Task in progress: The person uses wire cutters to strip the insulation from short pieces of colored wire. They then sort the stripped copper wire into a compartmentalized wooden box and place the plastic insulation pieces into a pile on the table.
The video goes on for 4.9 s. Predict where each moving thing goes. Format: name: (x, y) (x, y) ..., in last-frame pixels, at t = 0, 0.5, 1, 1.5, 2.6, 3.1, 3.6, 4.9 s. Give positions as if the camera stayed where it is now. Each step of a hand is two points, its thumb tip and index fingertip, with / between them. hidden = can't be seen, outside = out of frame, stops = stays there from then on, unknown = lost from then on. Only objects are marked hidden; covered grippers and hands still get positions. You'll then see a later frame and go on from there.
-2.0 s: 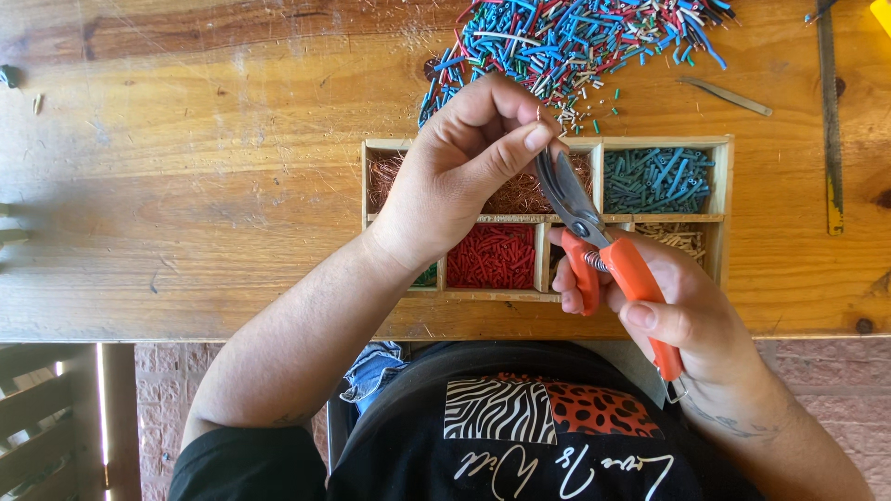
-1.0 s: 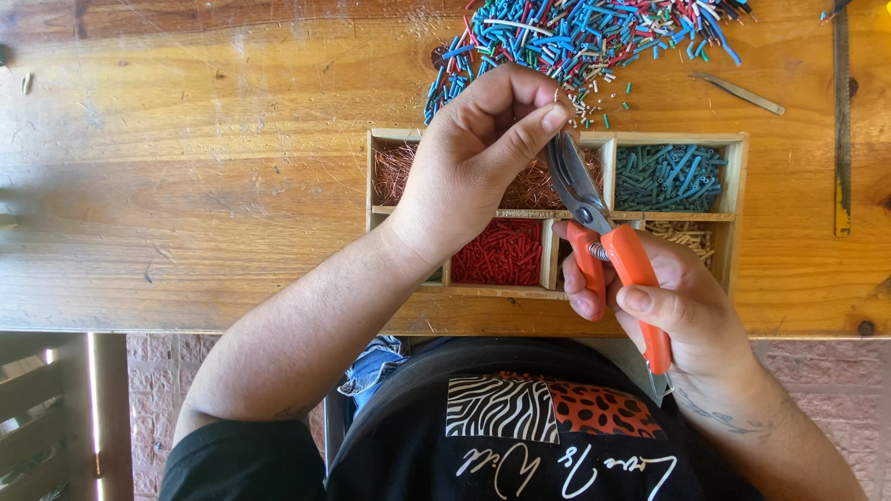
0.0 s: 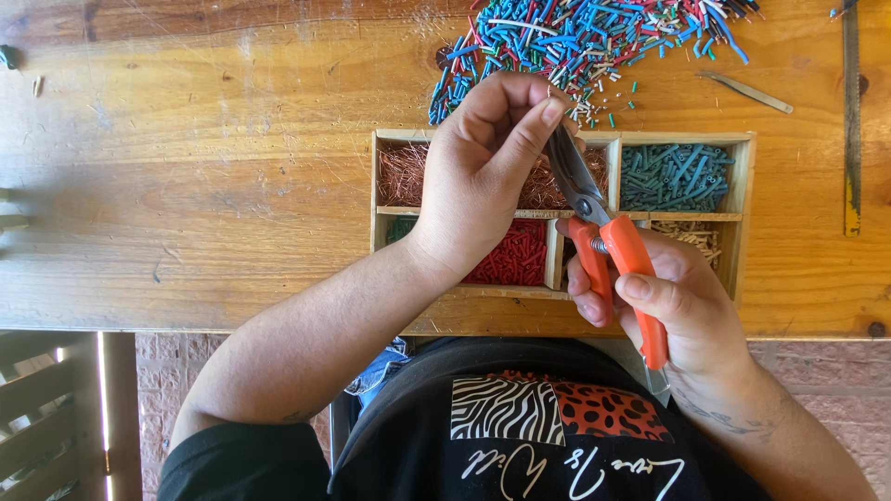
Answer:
orange-handled cutters: (600, 230) (617, 233) (607, 231) (609, 228) (841, 187) (805, 178) stops
short black insulated wire: (550, 96) (560, 105) (553, 107) (561, 101) (568, 152) (561, 138) (556, 137) (554, 164)
left hand: (553, 108)/(556, 110) (563, 119)/(562, 113) (551, 120)/(555, 115) (561, 110)/(569, 105) (558, 123)/(565, 112) (551, 111)/(555, 98) (547, 106)/(549, 98) (539, 172)/(558, 154)
right hand: (627, 282)/(569, 241) (657, 286)/(575, 247) (643, 281)/(573, 246) (638, 274)/(579, 255) (776, 251)/(862, 166) (742, 108)/(748, 74) (555, 171)/(570, 153) (569, 179)/(573, 176)

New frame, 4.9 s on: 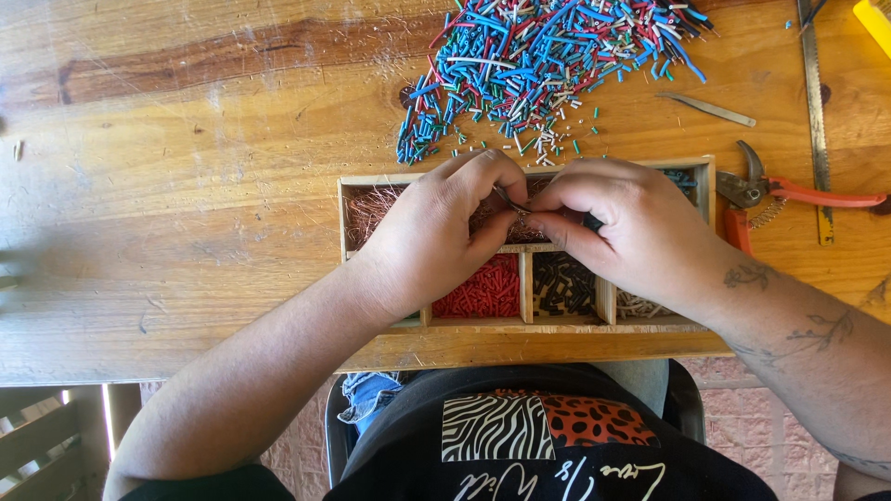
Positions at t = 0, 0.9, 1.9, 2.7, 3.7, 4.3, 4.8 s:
short black insulated wire: (515, 206) (518, 206) (541, 196) (537, 213) hidden hidden (504, 199)
left hand: (501, 215)/(516, 199) (519, 205)/(513, 192) (531, 203)/(538, 188) (529, 213)/(525, 204) (551, 209)/(532, 213) (537, 207)/(525, 208) (518, 200)/(516, 191)
right hand: (532, 219)/(536, 214) (526, 223)/(535, 218) (539, 201)/(564, 196) (552, 218)/(573, 219) (552, 218)/(559, 214) (560, 213)/(569, 210) (566, 207)/(578, 205)

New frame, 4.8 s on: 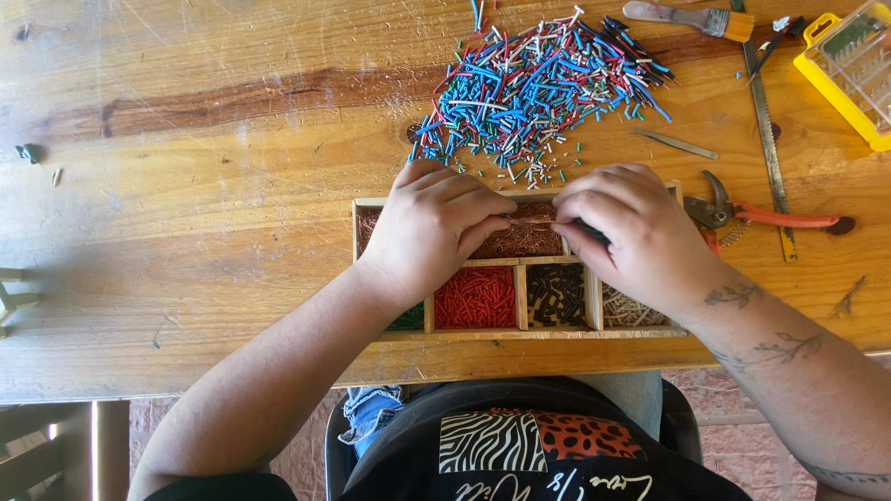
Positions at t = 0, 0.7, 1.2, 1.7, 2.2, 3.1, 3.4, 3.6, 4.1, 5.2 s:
orange-handled cutters: (729, 218) (729, 218) (729, 218) (729, 218) (729, 218) (729, 218) (744, 228) (768, 291) (608, 370) (610, 371)
short black insulated wire: (498, 217) (498, 211) (503, 207) (506, 205) (519, 211) (540, 257) (536, 260) (528, 263) (548, 298) (546, 300)
bare copper wire core: (530, 220) (526, 221) hidden hidden hidden (500, 209) stops
left hand: (510, 217)/(508, 209) (498, 197)/(513, 190) (505, 195)/(517, 188) (522, 230)/(512, 227) (518, 211)/(521, 227) (541, 273)/(532, 258) (531, 263)/(537, 251) (529, 268)/(527, 256) (541, 298)/(532, 298) (536, 303)/(534, 297)
right hand: (553, 224)/(563, 222) (535, 234)/(557, 213) (506, 234)/(514, 220) (527, 235)/(526, 242) (543, 234)/(531, 245) (718, 284)/(769, 185) (728, 297)/(773, 215) (827, 361)/(749, 274) (659, 419)/(598, 360) (641, 386)/(591, 367)

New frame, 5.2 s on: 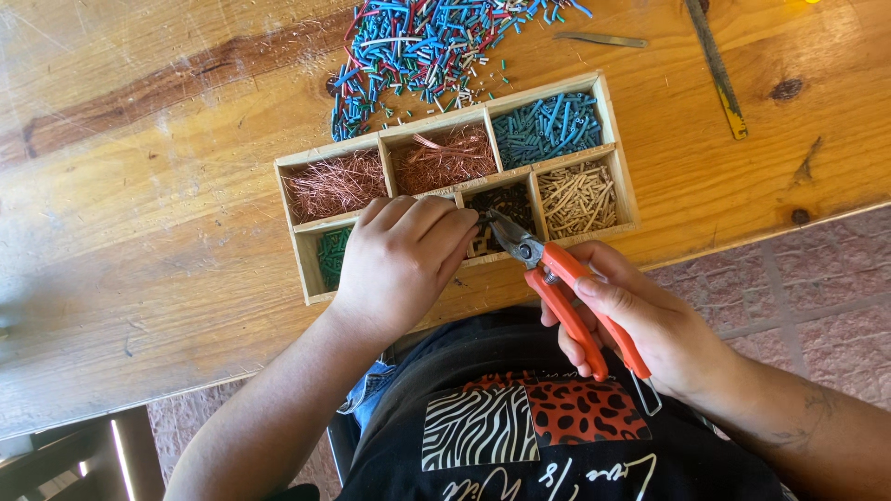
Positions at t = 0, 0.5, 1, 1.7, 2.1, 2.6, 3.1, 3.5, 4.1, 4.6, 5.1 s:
orange-handled cutters: (548, 271) (546, 278) (546, 273) (554, 271) (586, 260) (762, 93) (738, 3) outside (708, 19) (565, 224) (493, 283)
short black insulated wire: hidden hidden hidden hidden hidden hidden hidden hidden outside (403, 119) (416, 211)
left hand: (473, 226)/(470, 220) (479, 220)/(473, 217) (486, 221)/(480, 217) (482, 217)/(474, 220) (472, 207)/(474, 200) (456, 98)/(463, 91) outside outside outside (372, 149)/(358, 143) (391, 236)/(377, 235)
right hand: (584, 282)/(540, 278) (584, 289)/(533, 287) (583, 284)/(539, 285) (590, 278)/(547, 283) (641, 278)/(583, 271) (831, 161)/(718, 139) (787, 60)/(676, 82) (804, 55)/(675, 90) (767, 99)/(652, 82) (608, 303)/(527, 255) (513, 336)/(477, 270)

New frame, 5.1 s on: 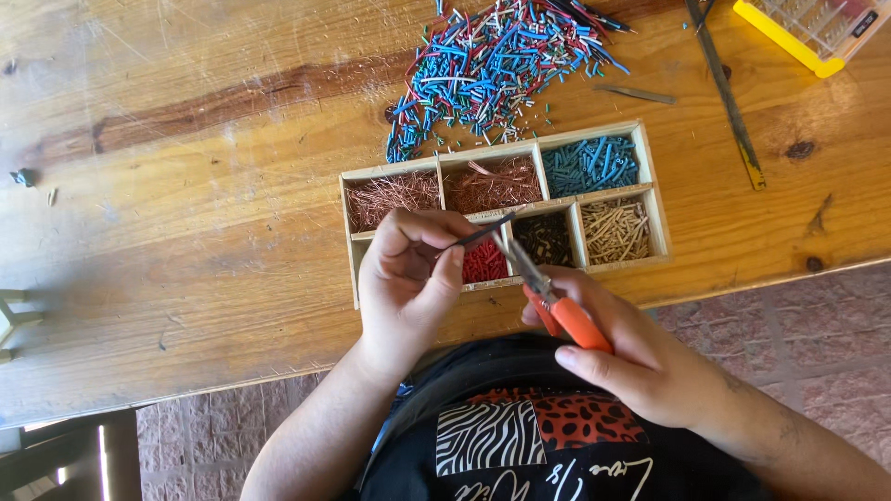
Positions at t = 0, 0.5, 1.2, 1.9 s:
orange-handled cutters: (551, 301) (556, 292) (578, 249) (597, 112)
short black insulated wire: (482, 231) (489, 245) (508, 198) (539, 90)
left hand: (457, 252)/(443, 250) (479, 262)/(464, 258) (509, 221)/(507, 206) (542, 103)/(530, 116)
right hand: (560, 354)/(524, 292) (561, 335)/(537, 285) (588, 295)/(584, 221) (621, 147)/(597, 102)

